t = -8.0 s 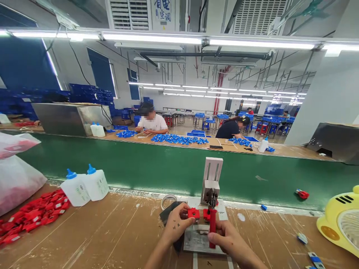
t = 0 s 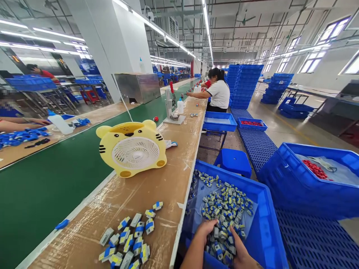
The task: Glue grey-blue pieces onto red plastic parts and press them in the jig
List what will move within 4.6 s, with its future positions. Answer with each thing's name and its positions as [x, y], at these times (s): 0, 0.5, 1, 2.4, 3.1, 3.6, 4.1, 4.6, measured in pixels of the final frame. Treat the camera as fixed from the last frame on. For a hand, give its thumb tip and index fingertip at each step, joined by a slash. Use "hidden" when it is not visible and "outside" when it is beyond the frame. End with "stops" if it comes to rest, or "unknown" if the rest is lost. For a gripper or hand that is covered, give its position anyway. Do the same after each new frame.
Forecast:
handful of grey-blue pieces: [221, 238] [216, 233] [214, 205] [130, 244] hidden hidden hidden hidden
left hand: [218, 223]/[216, 222] [212, 214]/[209, 212] [208, 201]/[207, 191] [147, 266]/[136, 241] [209, 232]/[208, 216] [204, 223]/[201, 215] unknown
right hand: [229, 220]/[212, 234] [219, 215]/[215, 221] unknown

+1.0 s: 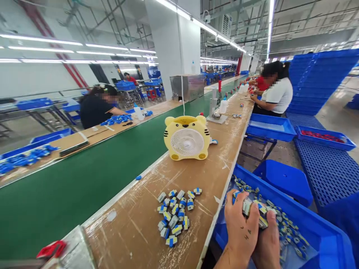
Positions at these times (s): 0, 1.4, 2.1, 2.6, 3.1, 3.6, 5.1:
handful of grey-blue pieces: [255, 211] [173, 209] hidden hidden hidden hidden hidden
left hand: [248, 204]/[248, 194] [182, 232]/[176, 209] [240, 237]/[240, 220] [233, 226]/[230, 216] unknown

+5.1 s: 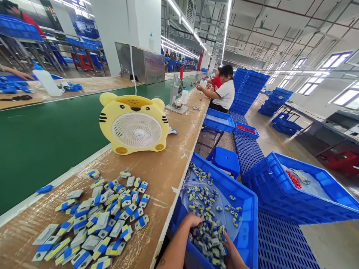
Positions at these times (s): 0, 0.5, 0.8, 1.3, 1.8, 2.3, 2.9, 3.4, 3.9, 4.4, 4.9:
handful of grey-blue pieces: hidden [199, 229] [198, 221] [202, 200] [103, 210] [116, 213] hidden hidden hidden hidden hidden

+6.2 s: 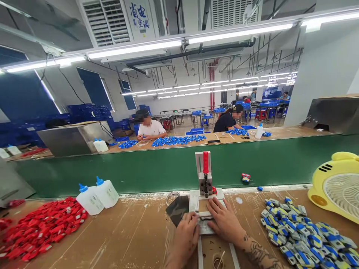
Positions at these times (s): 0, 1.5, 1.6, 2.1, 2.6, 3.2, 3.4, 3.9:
left hand: [194, 223]/[201, 216] [205, 216]/[201, 205] [205, 217]/[201, 205] [200, 227]/[199, 217] [201, 231]/[202, 218] [206, 225]/[210, 209] [205, 226]/[210, 209] [212, 225]/[211, 209]
right hand: [211, 222]/[203, 205] [212, 217]/[213, 201] [211, 217]/[212, 200] [223, 227]/[216, 213] [221, 231]/[215, 217] [218, 223]/[208, 209] [219, 224]/[209, 209] [220, 225]/[210, 211]

